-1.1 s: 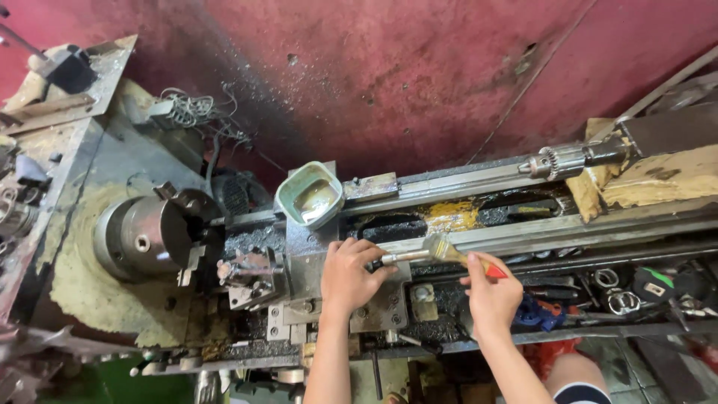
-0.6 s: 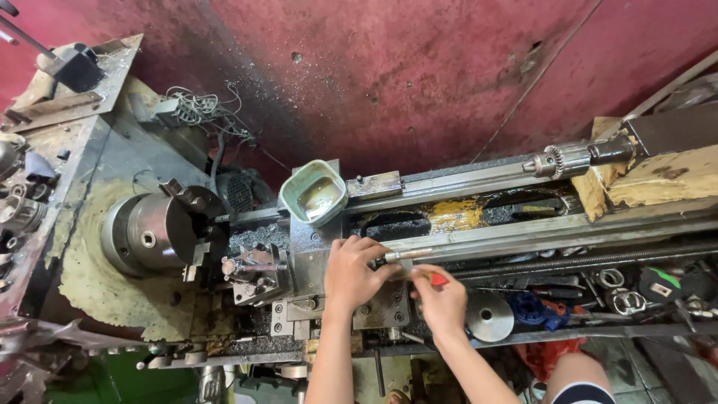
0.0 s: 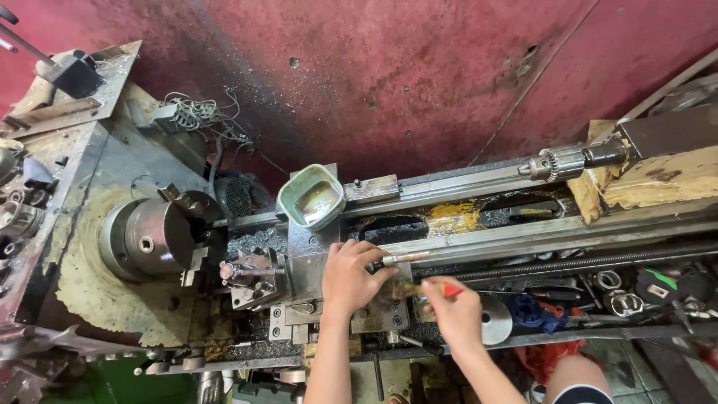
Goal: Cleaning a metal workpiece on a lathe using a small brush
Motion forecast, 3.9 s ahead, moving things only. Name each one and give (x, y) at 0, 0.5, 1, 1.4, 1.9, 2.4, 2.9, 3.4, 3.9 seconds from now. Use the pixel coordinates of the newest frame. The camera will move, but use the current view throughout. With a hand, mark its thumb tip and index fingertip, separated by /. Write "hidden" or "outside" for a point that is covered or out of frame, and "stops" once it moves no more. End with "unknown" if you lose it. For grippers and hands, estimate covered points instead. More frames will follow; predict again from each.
small brush with red-tipped wooden handle: (426, 290) (452, 251) (442, 274) (436, 273) (432, 258) (435, 257) (431, 302) (423, 316) (428, 297)
right hand: (424, 288)/(421, 285) (460, 254)/(459, 248) (443, 270)/(442, 267) (432, 270)/(432, 269) (432, 261)/(430, 256) (442, 261)/(441, 253) (431, 295)/(427, 298) (423, 309)/(418, 313) (426, 295)/(422, 295)

